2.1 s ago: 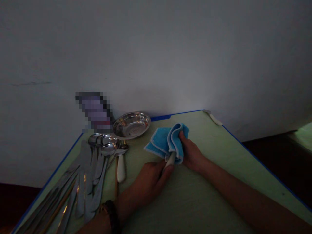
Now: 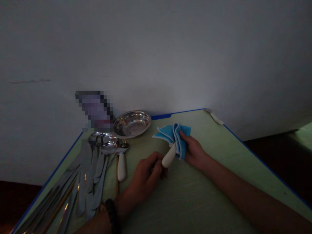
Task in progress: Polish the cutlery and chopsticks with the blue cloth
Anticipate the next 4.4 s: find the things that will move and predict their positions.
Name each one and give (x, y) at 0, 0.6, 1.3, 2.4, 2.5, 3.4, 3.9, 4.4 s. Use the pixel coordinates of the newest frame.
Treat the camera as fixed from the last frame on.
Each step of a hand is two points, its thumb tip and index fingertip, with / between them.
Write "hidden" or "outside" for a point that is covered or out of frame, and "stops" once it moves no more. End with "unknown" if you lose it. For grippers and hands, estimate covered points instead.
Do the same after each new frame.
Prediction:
left hand: (163, 161)/(166, 171) (165, 165)/(166, 179) (167, 167)/(166, 181) (167, 170)/(166, 181) (167, 169)/(166, 181) (172, 174)/(167, 180) (173, 173)/(166, 181) (168, 170)/(167, 183)

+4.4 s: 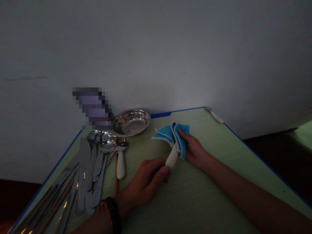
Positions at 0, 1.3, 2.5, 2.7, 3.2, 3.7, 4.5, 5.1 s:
blue cloth: (175, 136) (171, 141) (181, 159) (181, 156) (179, 164) (180, 159) (178, 142) (172, 135)
white-handled fork: (175, 147) (167, 149) (166, 151) (168, 153) (164, 154) (164, 151) (169, 147) (168, 142)
left hand: (168, 168)/(167, 182) (165, 154)/(166, 168) (157, 146)/(153, 160) (161, 152)/(156, 168) (155, 148)/(152, 167) (152, 145)/(150, 164) (159, 152)/(164, 166) (163, 155)/(165, 164)
right hand: (177, 131)/(176, 132) (173, 136)/(172, 133) (181, 154)/(173, 150) (180, 156)/(171, 150) (173, 151)/(177, 161) (179, 156)/(169, 149) (178, 133)/(175, 139) (187, 124)/(175, 128)

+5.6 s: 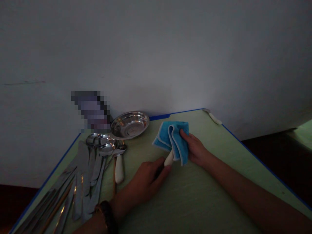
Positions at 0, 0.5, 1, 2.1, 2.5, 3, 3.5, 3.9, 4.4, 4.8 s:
blue cloth: (173, 139) (167, 147) (175, 149) (160, 133) (153, 138) (143, 145) (173, 142) (159, 142) (171, 137) (178, 143)
white-handled fork: (172, 151) (166, 149) (175, 144) (138, 117) (131, 130) (133, 132) (137, 133) (139, 129) (160, 126) (166, 130)
left hand: (171, 168)/(168, 178) (171, 167)/(168, 168) (157, 158)/(158, 173) (135, 109)/(133, 128) (118, 122)/(118, 138) (123, 118)/(119, 136) (114, 129)/(120, 138) (115, 122)/(127, 131) (132, 137)/(140, 122) (141, 139)/(149, 121)
right hand: (179, 131)/(175, 136) (173, 140)/(166, 146) (173, 143)/(172, 147) (145, 130)/(152, 134) (140, 135)/(143, 140) (123, 136)/(135, 144) (163, 144)/(163, 142) (143, 145)/(148, 147) (155, 132)/(162, 136) (162, 136)/(164, 136)

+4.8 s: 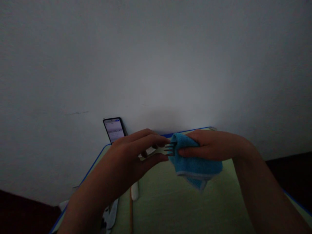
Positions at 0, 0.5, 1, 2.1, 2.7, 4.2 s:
left hand: (164, 157)/(171, 143) (171, 163)/(173, 154) (172, 163)/(177, 147) (162, 159)/(164, 145) (164, 158)/(167, 146) (161, 157)/(161, 144)
right hand: (180, 155)/(180, 155) (180, 160)/(182, 160) (177, 159)/(179, 160) (187, 156)/(180, 156) (186, 157)/(179, 154) (189, 156)/(184, 156)

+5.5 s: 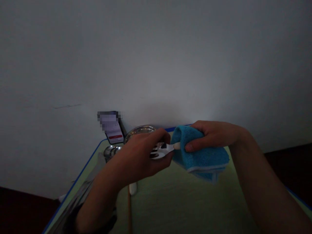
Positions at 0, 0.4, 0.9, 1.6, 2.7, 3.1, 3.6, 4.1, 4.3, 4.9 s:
left hand: (168, 154)/(168, 146) (169, 154)/(169, 147) (165, 156)/(163, 142) (168, 154)/(169, 145) (167, 154)/(169, 146) (168, 156)/(167, 147) (168, 154)/(168, 145) (167, 155)/(163, 148) (168, 155)/(164, 149) (170, 156)/(169, 147)
right hand: (188, 150)/(182, 150) (187, 151)/(181, 151) (194, 150)/(184, 148) (183, 152)/(177, 147) (182, 152)/(179, 150) (183, 153)/(178, 148) (181, 153)/(177, 151) (185, 150)/(180, 148) (186, 150)/(180, 148) (183, 154)/(178, 150)

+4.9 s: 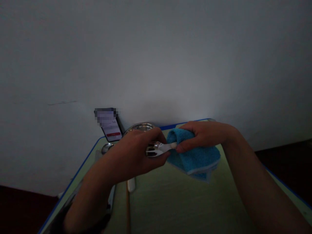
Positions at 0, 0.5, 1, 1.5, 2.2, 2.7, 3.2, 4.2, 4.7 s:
blue cloth: (193, 154) (195, 147) (194, 155) (195, 151) (192, 155) (192, 154) (190, 154) (188, 156) (187, 154)
white-handled fork: (174, 146) (169, 139) (176, 145) (179, 140) (183, 145) (181, 142) (181, 142) hidden hidden
left hand: (167, 154)/(166, 145) (159, 149)/(158, 137) (167, 154)/(166, 141) (154, 148)/(158, 135) (165, 153)/(167, 142) (163, 150)/(166, 139) (165, 151)/(166, 142) (169, 155)/(165, 144) (167, 153)/(168, 138)
right hand: (179, 153)/(175, 148) (184, 146)/(180, 143) (178, 155)/(174, 149) (181, 148)/(176, 145) (177, 153)/(174, 149) (179, 151)/(172, 147) (177, 151)/(173, 148) (174, 153)/(171, 150) (174, 149)/(170, 147)

